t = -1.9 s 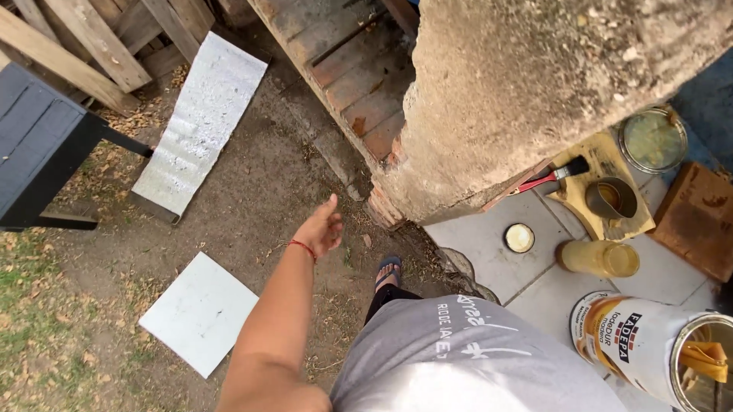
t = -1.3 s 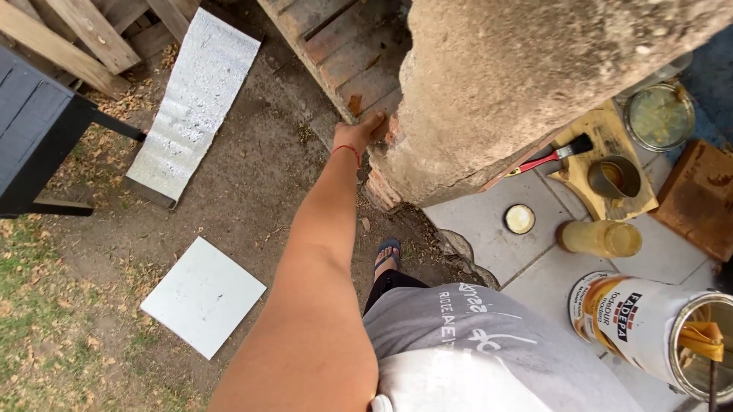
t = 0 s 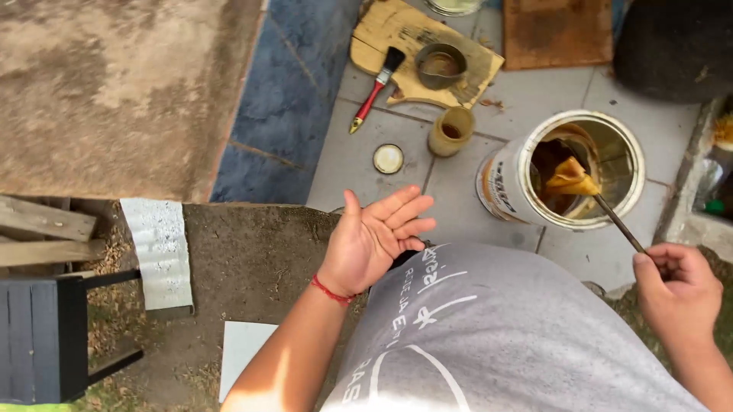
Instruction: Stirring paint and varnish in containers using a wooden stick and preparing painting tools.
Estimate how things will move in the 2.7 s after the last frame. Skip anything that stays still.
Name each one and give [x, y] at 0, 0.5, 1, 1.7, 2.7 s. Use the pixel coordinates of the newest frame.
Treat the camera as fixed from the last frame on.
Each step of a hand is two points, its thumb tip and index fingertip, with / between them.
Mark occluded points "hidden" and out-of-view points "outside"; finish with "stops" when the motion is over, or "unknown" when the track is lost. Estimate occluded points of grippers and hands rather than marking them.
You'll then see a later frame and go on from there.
thin wooden stick: [623, 227] [614, 235] [618, 242] [615, 236] [661, 224]
amber dried varnish skin: [570, 180] [560, 186] [564, 191] [558, 188] [598, 163]
left hand: [347, 191]/[415, 189] [360, 104]/[368, 53] [356, 86]/[368, 60] [369, 110]/[351, 117] [363, 251]/[359, 264]
right hand: [642, 255]/[648, 252] [633, 263]/[640, 257] [638, 267]/[646, 262] [637, 266]/[639, 261] [684, 257]/[691, 255]

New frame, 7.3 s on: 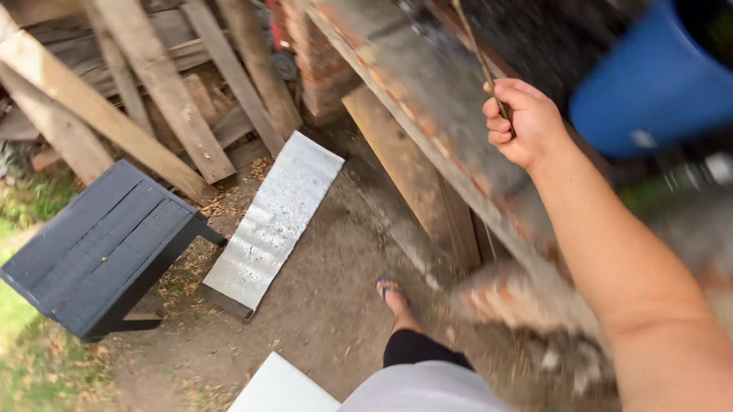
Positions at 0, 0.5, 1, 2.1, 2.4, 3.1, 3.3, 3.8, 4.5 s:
thin wooden stick: [479, 55] outside outside hidden hidden outside outside hidden hidden
right hand: [495, 88]/[494, 85] outside outside outside outside outside outside outside outside

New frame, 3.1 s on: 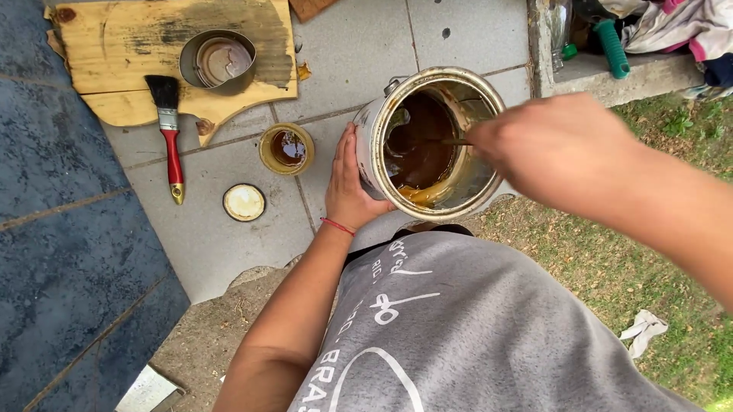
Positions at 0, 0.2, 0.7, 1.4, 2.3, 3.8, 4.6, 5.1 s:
thin wooden stick: [449, 142] [492, 148] hidden hidden hidden hidden hidden hidden
left hand: [406, 198]/[353, 136] [407, 200]/[352, 136] [410, 202]/[352, 133] [414, 205]/[356, 131] stops
right hand: [519, 149]/[511, 165] [557, 171]/[538, 151] [434, 159]/[432, 166] [475, 189]/[479, 190] [431, 170]/[431, 171] [495, 154]/[507, 159] [458, 186]/[466, 179] [467, 175]/[475, 174]

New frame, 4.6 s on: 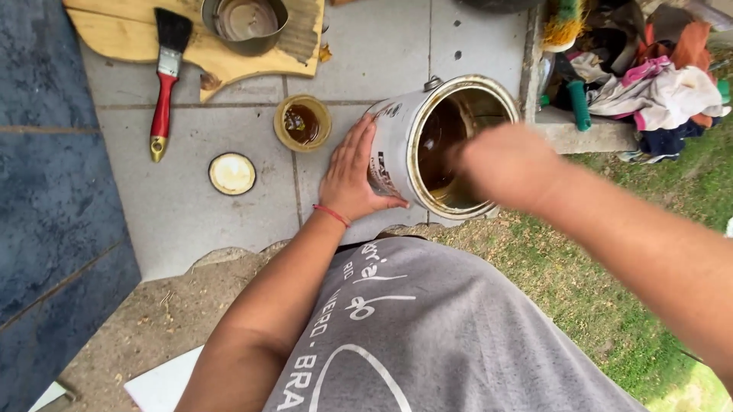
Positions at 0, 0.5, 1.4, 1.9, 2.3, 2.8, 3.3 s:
right hand: [460, 193]/[467, 188] [470, 184]/[478, 184] [446, 191]/[446, 191] [441, 162]/[443, 164] [467, 159]/[473, 169] [475, 184]/[480, 187] [468, 152]/[468, 148]

